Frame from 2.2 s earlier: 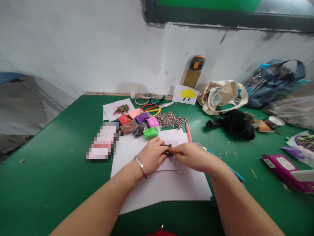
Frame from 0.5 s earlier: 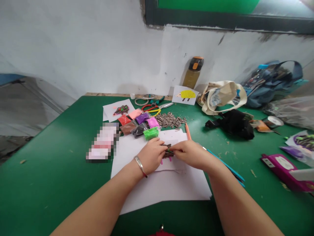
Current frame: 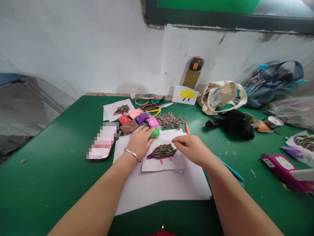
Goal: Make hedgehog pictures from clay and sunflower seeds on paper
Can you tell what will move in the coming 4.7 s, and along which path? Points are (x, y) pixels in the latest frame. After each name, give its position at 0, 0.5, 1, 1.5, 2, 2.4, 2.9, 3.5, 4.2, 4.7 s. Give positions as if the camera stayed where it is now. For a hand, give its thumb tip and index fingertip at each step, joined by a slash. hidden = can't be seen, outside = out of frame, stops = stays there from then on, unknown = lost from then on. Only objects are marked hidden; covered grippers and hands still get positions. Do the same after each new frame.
bag of green clay: (154, 133) (161, 134) (163, 139) (164, 139) (164, 138) (165, 138) (164, 137) (159, 132) (154, 130) (155, 129)
left hand: (152, 139)/(154, 130) (159, 141)/(163, 133) (160, 142)/(165, 136) (163, 144)/(167, 137) (163, 142)/(167, 136) (163, 141)/(165, 135) (162, 140)/(165, 134) (156, 134)/(158, 130) (155, 133)/(157, 130) (157, 133)/(160, 133)
right hand: (178, 143)/(177, 151) (177, 136)/(171, 134) (171, 140)/(168, 143) (171, 140)/(169, 143) (171, 141)/(170, 144) (172, 141)/(173, 145) (170, 139)/(172, 147) (176, 133)/(176, 137) (174, 135)/(175, 132) (175, 132)/(177, 142)

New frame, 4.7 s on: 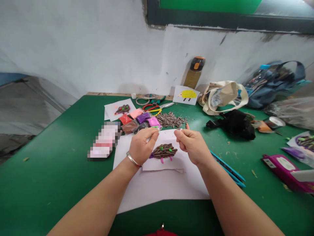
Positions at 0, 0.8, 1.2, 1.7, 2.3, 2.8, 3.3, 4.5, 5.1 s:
left hand: (158, 133)/(161, 132) (157, 133)/(161, 133) (158, 133)/(161, 133) (158, 134)/(160, 134) (158, 133)/(160, 134) (158, 133)/(161, 134) (159, 134)/(162, 136) (165, 157)/(166, 152) (164, 156)/(165, 154)
right hand: (176, 132)/(178, 142) (174, 135)/(172, 130) (173, 135)/(174, 142) (172, 137)/(176, 144) (172, 139)/(171, 143) (174, 143)/(168, 142) (170, 145)/(166, 150) (176, 147)/(169, 151) (177, 147)/(169, 149)

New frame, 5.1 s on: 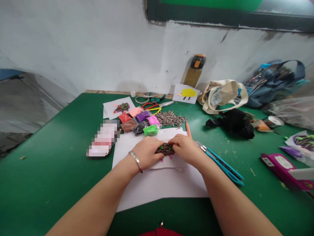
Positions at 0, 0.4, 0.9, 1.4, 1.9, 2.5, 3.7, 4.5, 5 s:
bag of green clay: (151, 130) (151, 130) (151, 130) (151, 130) (151, 130) (151, 130) (156, 131) (163, 136) (162, 137)
left hand: (164, 155)/(164, 153) (163, 155)/(164, 154) (163, 155)/(165, 152) (163, 155)/(164, 153) (161, 152)/(161, 151) (152, 137)/(154, 135) (156, 138)/(158, 128) (164, 138)/(166, 134) (167, 141)/(168, 131)
right hand: (176, 146)/(168, 148) (176, 146)/(168, 150) (176, 146)/(168, 147) (175, 145)/(167, 147) (180, 142)/(172, 143) (178, 143)/(172, 146) (171, 139)/(165, 139) (170, 137)/(169, 134) (169, 137)/(168, 139)

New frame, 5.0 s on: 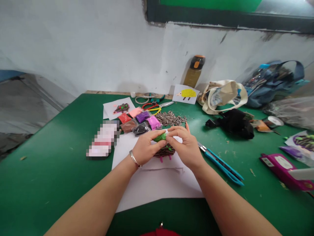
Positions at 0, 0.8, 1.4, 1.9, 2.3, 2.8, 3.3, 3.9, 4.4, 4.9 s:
bag of green clay: (161, 137) (161, 140) (160, 140) (143, 130) (146, 128) (146, 127) (146, 126) (144, 125) stops
bag of bright pink clay: (154, 123) (154, 123) (154, 123) (154, 123) (154, 123) (152, 121) (151, 121) (153, 123) (158, 137) (161, 141)
left hand: (166, 141)/(167, 131) (167, 143)/(170, 134) (166, 143)/(168, 138) (146, 131)/(143, 117) (148, 132)/(145, 121) (148, 131)/(145, 121) (148, 132)/(144, 121) (157, 132)/(150, 114) (159, 142)/(163, 129) (161, 145)/(166, 132)
right hand: (168, 137)/(167, 139) (170, 138)/(170, 139) (169, 137)/(169, 136) (172, 134)/(170, 136) (159, 124)/(162, 129) (160, 125)/(158, 125) (156, 126)/(152, 120) (161, 129)/(153, 122) (164, 140)/(160, 139) (165, 139)/(167, 148)

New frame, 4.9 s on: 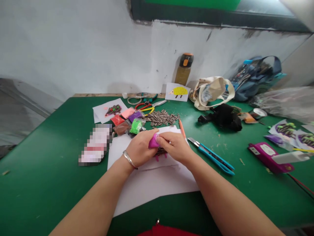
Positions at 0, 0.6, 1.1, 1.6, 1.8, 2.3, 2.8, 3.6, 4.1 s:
bag of bright pink clay: (154, 141) (153, 139) (152, 141) (152, 140) (153, 141) (152, 140) (150, 137) (150, 136) (146, 133)
left hand: (155, 145)/(160, 132) (155, 145)/(160, 133) (155, 146)/(160, 137) (154, 146)/(159, 137) (154, 146)/(160, 138) (155, 146)/(159, 136) (154, 143)/(156, 133) (154, 140)/(153, 132) (150, 138)/(149, 130)
right hand: (158, 138)/(162, 147) (160, 139)/(158, 139) (160, 143)/(157, 147) (159, 143)/(158, 147) (161, 143)/(160, 146) (160, 141)/(159, 145) (161, 140)/(159, 141) (159, 136)/(157, 134) (165, 131)/(165, 132)

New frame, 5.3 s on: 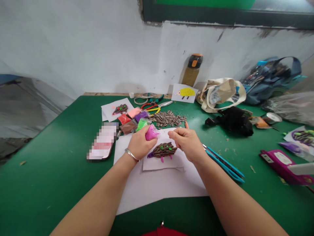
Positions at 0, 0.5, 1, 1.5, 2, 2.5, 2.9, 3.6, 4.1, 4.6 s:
bag of bright pink clay: (152, 133) (152, 133) (151, 133) (149, 131) (149, 131) (154, 135) (149, 133) (144, 130) (142, 132) (142, 132)
left hand: (155, 137)/(154, 129) (156, 137)/(154, 130) (156, 137)/(154, 130) (154, 136)/(152, 128) (153, 136)/(151, 128) (163, 141)/(157, 134) (157, 134)/(153, 131) (149, 128)/(147, 122) (163, 132)/(164, 141) (165, 137)/(165, 138)
right hand: (169, 132)/(171, 140) (169, 134)/(171, 138) (168, 134)/(171, 143) (167, 136)/(170, 145) (167, 136)/(171, 145) (167, 136)/(167, 142) (168, 136)/(166, 141) (169, 137)/(164, 136) (167, 136)/(163, 141) (166, 137)/(160, 132)

